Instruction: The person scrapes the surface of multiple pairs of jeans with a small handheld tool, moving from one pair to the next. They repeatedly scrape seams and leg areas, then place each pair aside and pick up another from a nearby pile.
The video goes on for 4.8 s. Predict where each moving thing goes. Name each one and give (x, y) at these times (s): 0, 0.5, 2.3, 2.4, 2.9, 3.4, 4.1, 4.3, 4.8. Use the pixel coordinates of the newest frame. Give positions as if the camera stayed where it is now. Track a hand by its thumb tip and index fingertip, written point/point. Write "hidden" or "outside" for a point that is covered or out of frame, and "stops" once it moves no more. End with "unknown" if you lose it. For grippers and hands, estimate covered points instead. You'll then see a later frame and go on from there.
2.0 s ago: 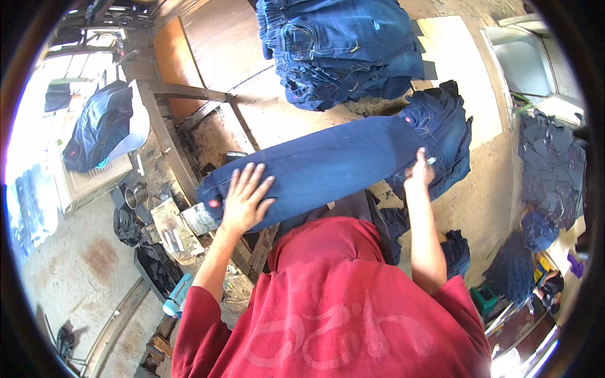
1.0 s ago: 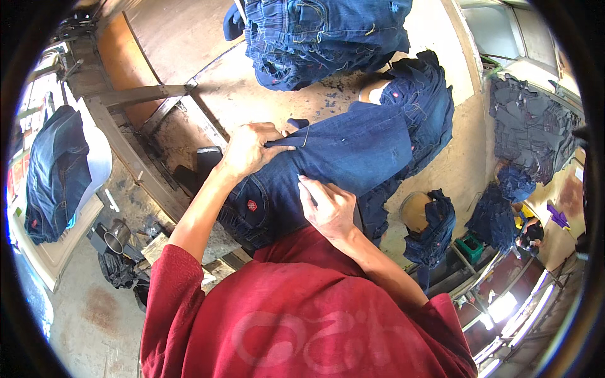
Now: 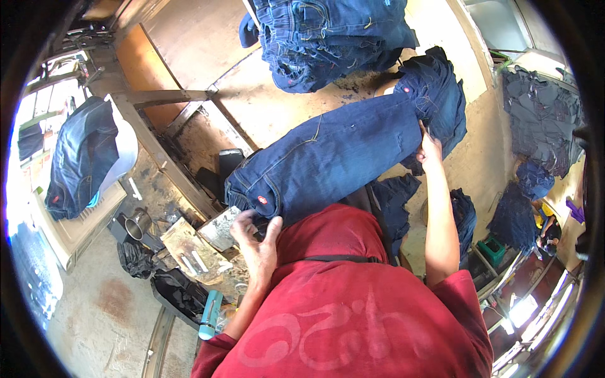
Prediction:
dark blue jeans: (321, 163) (321, 156) (329, 156) (332, 158) (332, 146) (333, 140) stops
small scraping tool: (424, 132) (422, 123) (421, 112) (424, 119) (307, 159) (307, 154) (311, 154) (314, 160) (314, 152)
left hand: (269, 216)/(255, 212) (275, 212)/(260, 210) (303, 127)/(293, 122) (306, 135)/(295, 117) (300, 141)/(294, 130) (304, 141)/(299, 131) stops
right hand: (421, 122)/(420, 137) (416, 115)/(410, 118) (414, 105)/(409, 110) (415, 113)/(412, 124) (311, 167)/(310, 161) (308, 161)/(311, 162) (311, 160)/(315, 163) (313, 163)/(316, 166) (316, 162)/(317, 160)

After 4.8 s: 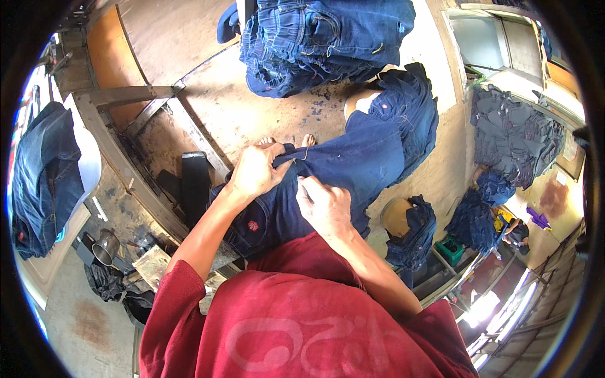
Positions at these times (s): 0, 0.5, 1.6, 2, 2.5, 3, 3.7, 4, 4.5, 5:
dark blue jeans: (324, 165) (325, 167) (323, 174) (324, 172) (324, 172) (325, 169) (314, 187) (302, 184) (313, 192) (311, 199)
small scraping tool: (301, 180) (304, 184) (309, 196) (310, 194) (310, 190) (311, 187) (351, 188) (367, 193) (384, 218) (331, 273)
left hand: (290, 162)/(285, 151) (285, 162)/(286, 147) (287, 160)/(280, 153) (286, 161)/(281, 153) (285, 160)/(281, 152) (287, 161)/(280, 153) (259, 211)/(199, 209) (245, 239)/(231, 243) (283, 247)/(286, 223) (279, 261)/(283, 254)
right hand: (302, 190)/(304, 188) (305, 190)/(309, 194) (309, 200)/(312, 202) (310, 199)/(311, 198) (310, 198)/(314, 200) (311, 197)/(314, 197) (350, 196)/(353, 187) (370, 197)/(368, 190) (382, 220)/(382, 213) (332, 272)/(340, 271)

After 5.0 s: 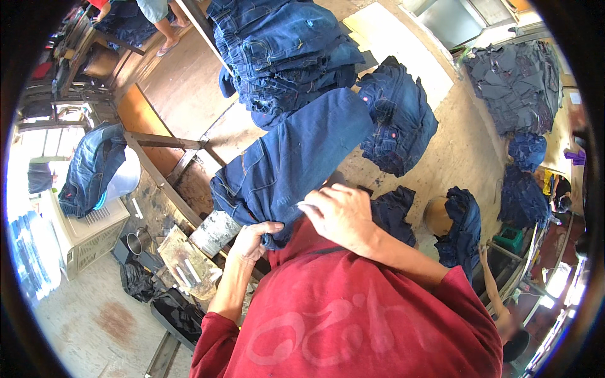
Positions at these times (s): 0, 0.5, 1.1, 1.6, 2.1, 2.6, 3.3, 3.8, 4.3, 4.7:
dark blue jeans: (288, 163) (288, 163) (285, 159) (287, 158) (283, 160) (280, 164) (300, 150) (301, 155) (300, 150) (301, 148)
small scraping tool: (303, 206) (307, 204) (287, 204) (288, 198) (285, 202) (302, 117) (346, 132) (355, 131) (350, 141) (351, 144)
left hand: (274, 226)/(278, 221) (278, 230)/(279, 214) (276, 231)/(273, 210) (271, 234)/(268, 207) (271, 234)/(265, 204) (238, 205)/(233, 202) (300, 160)/(296, 161) (341, 148)/(339, 151) (326, 153)/(329, 157) (331, 154)/(331, 159)
right hand: (303, 205)/(313, 205) (306, 202)/(315, 201) (288, 199)/(296, 198) (291, 200)/(293, 193) (288, 204)/(290, 195) (300, 123)/(303, 117) (345, 132)/(347, 129) (346, 136)/(354, 138) (343, 143)/(352, 147) (343, 146)/(350, 148)

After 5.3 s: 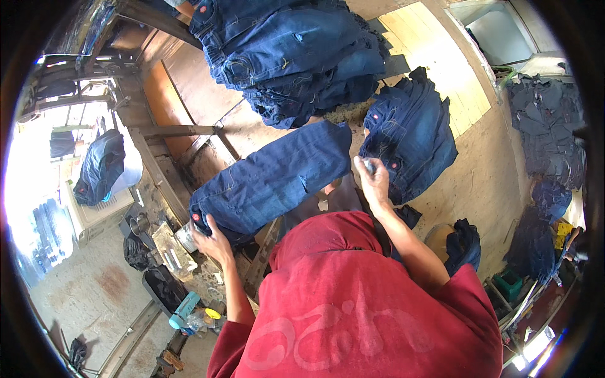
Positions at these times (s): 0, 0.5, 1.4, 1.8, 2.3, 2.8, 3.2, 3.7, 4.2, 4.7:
dark blue jeans: (272, 178) (282, 174) (289, 159) (266, 187) (262, 188) (264, 171) (265, 179) (266, 178) stops
small scraping tool: (368, 165) (381, 131) (298, 204) (284, 199) (281, 199) (247, 175) (261, 199) (260, 196) (258, 188) (263, 190)
left hand: (207, 218)/(195, 221) (249, 222)/(221, 227) (220, 168)/(241, 156) (244, 248)/(243, 245) (268, 153)/(259, 144) (266, 130)/(260, 125) stops
right hand: (355, 157)/(361, 162) (368, 128)/(374, 138) (285, 219)/(294, 198) (275, 206)/(270, 210) (280, 203)/(285, 199) (250, 181)/(247, 179) (261, 203)/(259, 198) (260, 200)/(258, 196) (259, 192)/(259, 193) (265, 193)/(263, 196)

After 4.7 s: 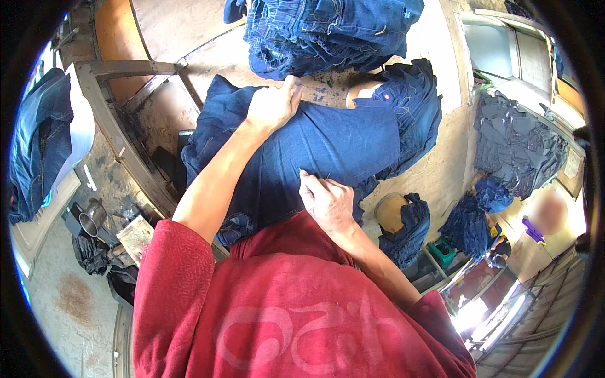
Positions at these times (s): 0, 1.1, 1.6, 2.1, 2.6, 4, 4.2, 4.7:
dark blue jeans: (295, 153) (296, 154) (287, 150) (291, 150) (291, 147) (293, 154) (295, 157) (316, 144)
small scraping tool: (303, 174) (318, 174) (315, 164) (305, 164) (322, 176) (328, 174) (390, 155) (421, 126)
left hand: (300, 91)/(295, 83) (304, 95)/(289, 82) (271, 186)/(266, 182) (275, 196)/(268, 195) (302, 194)/(295, 172) (288, 198)/(293, 199) (191, 187)/(169, 190) (245, 190)/(241, 175)
right hand: (305, 177)/(305, 182) (315, 182)/(323, 172) (316, 160)/(321, 161) (291, 173)/(295, 174) (304, 183)/(301, 180) (320, 177)/(327, 177) (377, 150)/(376, 152) (413, 114)/(410, 127)

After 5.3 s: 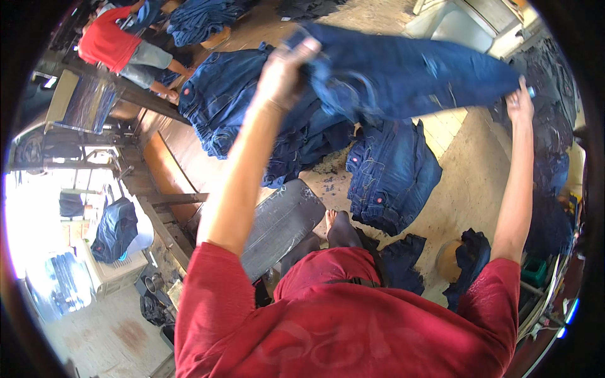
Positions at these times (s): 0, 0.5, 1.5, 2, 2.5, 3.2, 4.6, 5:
dark blue jeans: (397, 76) (259, 97) (253, 113) stops
dark blue jeans: (392, 173) (392, 173) (379, 158) (277, 225) (294, 211) (296, 224) (298, 238) (296, 247)
small scraping tool: (530, 92) (402, 179) (370, 196) (276, 275) (353, 192) (250, 230) (290, 214) (287, 205)
left hand: (309, 46)/(315, 45) (202, 120)/(184, 105) (356, 156)/(372, 162) (218, 246)/(230, 239) (257, 236)/(243, 228) (355, 214)/(341, 205) (305, 179)/(292, 179) (297, 170)/(290, 161)
right hand: (518, 77)/(518, 88) (394, 186)/(404, 183) (370, 197)/(372, 194) (272, 274)/(280, 269) (366, 167)/(352, 171) (249, 226)/(244, 221) (292, 221)/(289, 212) (290, 213)/(288, 208)

